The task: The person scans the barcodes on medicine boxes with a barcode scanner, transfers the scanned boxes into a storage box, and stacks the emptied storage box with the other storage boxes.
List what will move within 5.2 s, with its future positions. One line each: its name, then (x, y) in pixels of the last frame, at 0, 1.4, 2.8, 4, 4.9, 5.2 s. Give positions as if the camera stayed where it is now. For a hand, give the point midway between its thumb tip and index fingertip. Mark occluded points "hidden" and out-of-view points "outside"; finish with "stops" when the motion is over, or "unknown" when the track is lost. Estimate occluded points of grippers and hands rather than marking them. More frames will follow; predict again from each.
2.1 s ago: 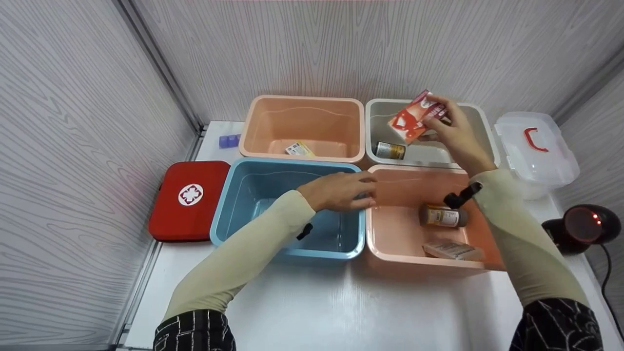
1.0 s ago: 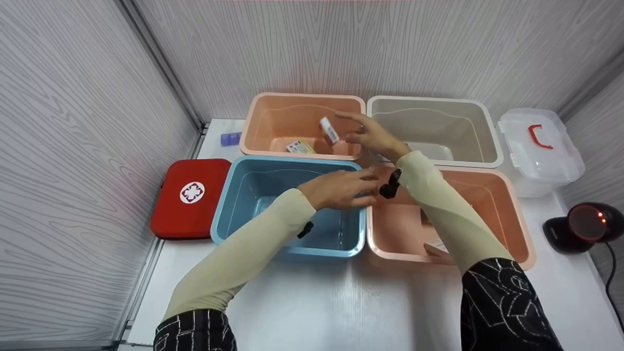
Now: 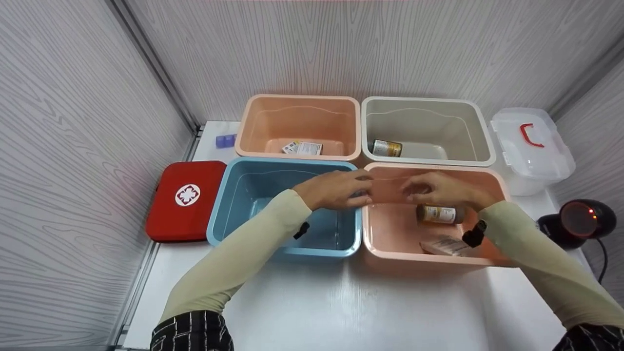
gray-capped bottle with yellow label: (441, 214) (441, 181) (562, 181) (550, 227) (557, 228) (557, 221)
right hand: (399, 190) (432, 177) (564, 178) (557, 225) (557, 224) (556, 215)

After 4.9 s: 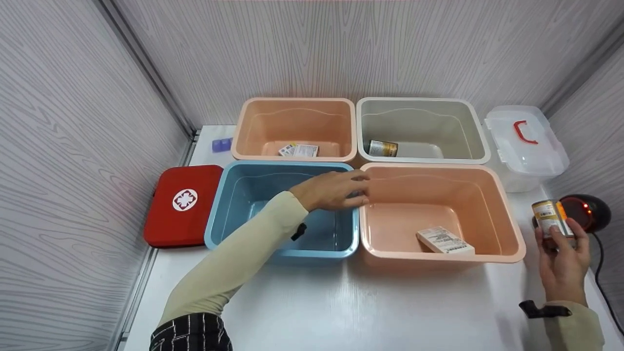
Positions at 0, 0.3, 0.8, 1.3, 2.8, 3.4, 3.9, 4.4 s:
gray-capped bottle with yellow label: (553, 223) (553, 217) (555, 152) (484, 128) (430, 141) stops
white printed medicine box: (445, 243) (445, 243) (445, 243) (445, 243) (445, 243) (445, 243) (440, 236) (424, 190)
right hand: (552, 219) (551, 211) (553, 146) (481, 118) (430, 164) (425, 229) (420, 224) (419, 181)

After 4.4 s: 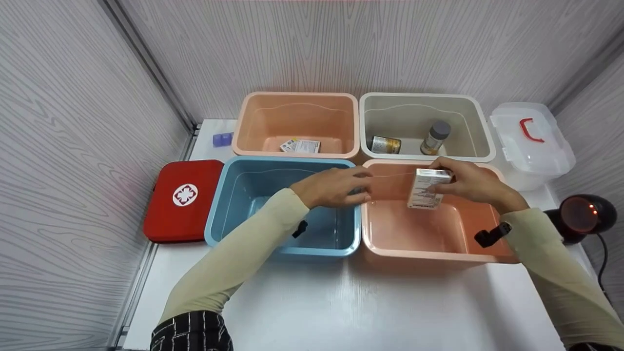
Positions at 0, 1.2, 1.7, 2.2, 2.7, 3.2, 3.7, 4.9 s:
white printed medicine box: (428, 189) (433, 165) (442, 161) (475, 148) (545, 155) (548, 190) (546, 209) (530, 133)
right hand: (423, 179) (437, 163) (447, 151) (481, 142) (562, 153) (555, 189) (550, 209) (539, 131)

